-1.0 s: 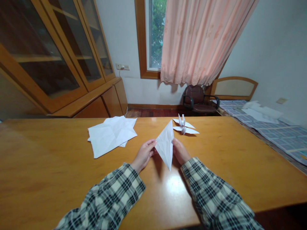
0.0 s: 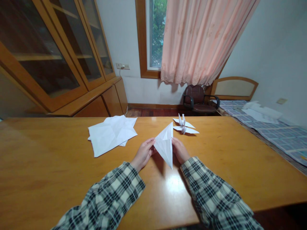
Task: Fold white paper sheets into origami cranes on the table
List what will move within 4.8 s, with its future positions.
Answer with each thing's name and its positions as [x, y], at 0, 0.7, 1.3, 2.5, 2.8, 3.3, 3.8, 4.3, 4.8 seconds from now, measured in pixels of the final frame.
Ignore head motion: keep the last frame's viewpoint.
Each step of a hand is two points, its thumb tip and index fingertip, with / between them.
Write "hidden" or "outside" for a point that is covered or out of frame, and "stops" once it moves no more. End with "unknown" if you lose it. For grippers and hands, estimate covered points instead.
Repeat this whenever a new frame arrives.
partly folded white origami paper: [166, 144] [167, 147] [169, 144] [170, 143] [170, 142] [168, 142] [163, 143] [159, 145] [159, 145]
left hand: [157, 141]/[157, 139] [160, 142]/[161, 140] [162, 146]/[158, 142] [161, 154]/[162, 136] [161, 153]/[163, 136] [158, 150]/[162, 136] [158, 145]/[162, 144] [155, 140]/[158, 138] [153, 139]/[157, 137]
right hand: [170, 140]/[166, 140] [165, 147]/[163, 146] [166, 145]/[165, 143] [166, 150]/[161, 144] [166, 148]/[161, 142] [167, 145]/[162, 138] [167, 149]/[167, 132] [169, 149]/[163, 136] [171, 150]/[162, 138]

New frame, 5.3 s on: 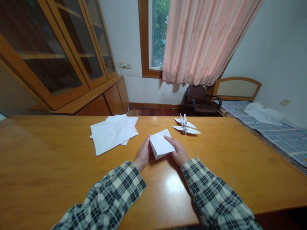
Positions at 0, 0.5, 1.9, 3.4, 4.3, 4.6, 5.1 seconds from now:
partly folded white origami paper: [162, 144] [162, 144] [161, 137] [158, 135] [159, 136] [160, 137] [162, 139]
left hand: [149, 135]/[158, 136] [157, 140]/[159, 137] [162, 144]/[162, 144] [158, 141]/[157, 138] [157, 140]/[158, 138] [159, 142]/[159, 138] [161, 144]/[162, 141]
right hand: [173, 151]/[164, 137] [173, 149]/[164, 138] [172, 139]/[169, 135] [170, 142]/[165, 140] [170, 145]/[165, 141] [169, 145]/[166, 143] [169, 142]/[168, 143]

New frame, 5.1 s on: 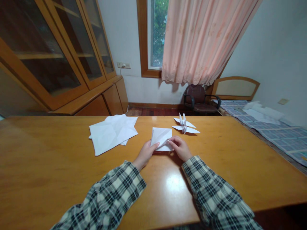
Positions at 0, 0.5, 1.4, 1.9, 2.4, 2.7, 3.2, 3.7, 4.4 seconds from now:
partly folded white origami paper: [162, 139] [164, 139] [165, 139] [165, 140] [164, 139] [164, 139] [166, 143] [168, 139] [169, 136]
left hand: [160, 143]/[161, 141] [161, 142]/[164, 141] [163, 146]/[164, 144] [163, 146]/[164, 143] [163, 145]/[163, 143] [164, 146]/[163, 144] [165, 148]/[164, 147] [164, 147]/[164, 150] [164, 145]/[165, 149]
right hand: [168, 142]/[168, 143] [170, 140]/[173, 141] [170, 139]/[174, 141] [170, 139]/[174, 140] [166, 143]/[167, 143] [166, 143]/[166, 143] [170, 140]/[167, 142] [174, 136]/[171, 138] [177, 135]/[176, 141]

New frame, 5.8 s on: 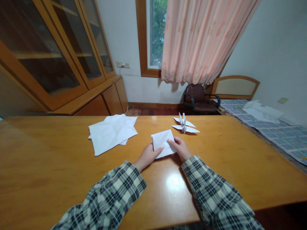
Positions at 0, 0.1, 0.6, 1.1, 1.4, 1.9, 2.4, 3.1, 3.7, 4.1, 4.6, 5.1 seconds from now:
left hand: [164, 148]/[165, 144] [164, 149]/[165, 144] [159, 142]/[165, 142] [158, 140]/[165, 141] [159, 141]/[165, 143] [159, 141]/[166, 142] [157, 140]/[166, 143] [160, 141]/[165, 145] [160, 141]/[162, 148] [159, 140]/[161, 150] [162, 143]/[164, 143] [162, 144]/[165, 141]
right hand: [168, 141]/[167, 141] [169, 141]/[167, 141] [170, 140]/[167, 139] [170, 140]/[168, 139] [167, 143]/[169, 137] [164, 147]/[171, 135] [163, 146]/[172, 136] [162, 147]/[172, 133] [161, 149]/[169, 135] [162, 146]/[170, 136] [169, 140]/[174, 137] [172, 137]/[172, 134]

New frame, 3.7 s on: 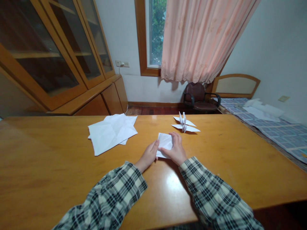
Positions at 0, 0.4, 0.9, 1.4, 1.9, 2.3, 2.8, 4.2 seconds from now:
left hand: [159, 141]/[162, 148] [159, 140]/[161, 150] [162, 143]/[164, 142] [162, 144]/[164, 141] [160, 141]/[163, 139] [161, 143]/[157, 135] [156, 139]/[154, 136] [156, 138]/[156, 137]
right hand: [161, 148]/[169, 134] [162, 146]/[170, 135] [169, 139]/[174, 137] [172, 137]/[172, 134] [172, 137]/[170, 134] [174, 136]/[173, 135] [168, 141]/[168, 137] [168, 149]/[159, 142]

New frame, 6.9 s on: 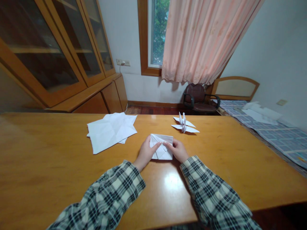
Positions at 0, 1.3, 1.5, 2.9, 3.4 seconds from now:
partly folded white origami paper: [162, 146] [167, 143] [163, 136] [159, 134] [159, 134]
left hand: [161, 142]/[157, 139] [162, 143]/[163, 144] [159, 141]/[159, 139] [159, 141]/[156, 138] [159, 141]/[156, 138]
right hand: [165, 143]/[163, 142] [177, 133]/[177, 131] [178, 133]/[177, 130] [169, 140]/[169, 132] [170, 140]/[169, 132]

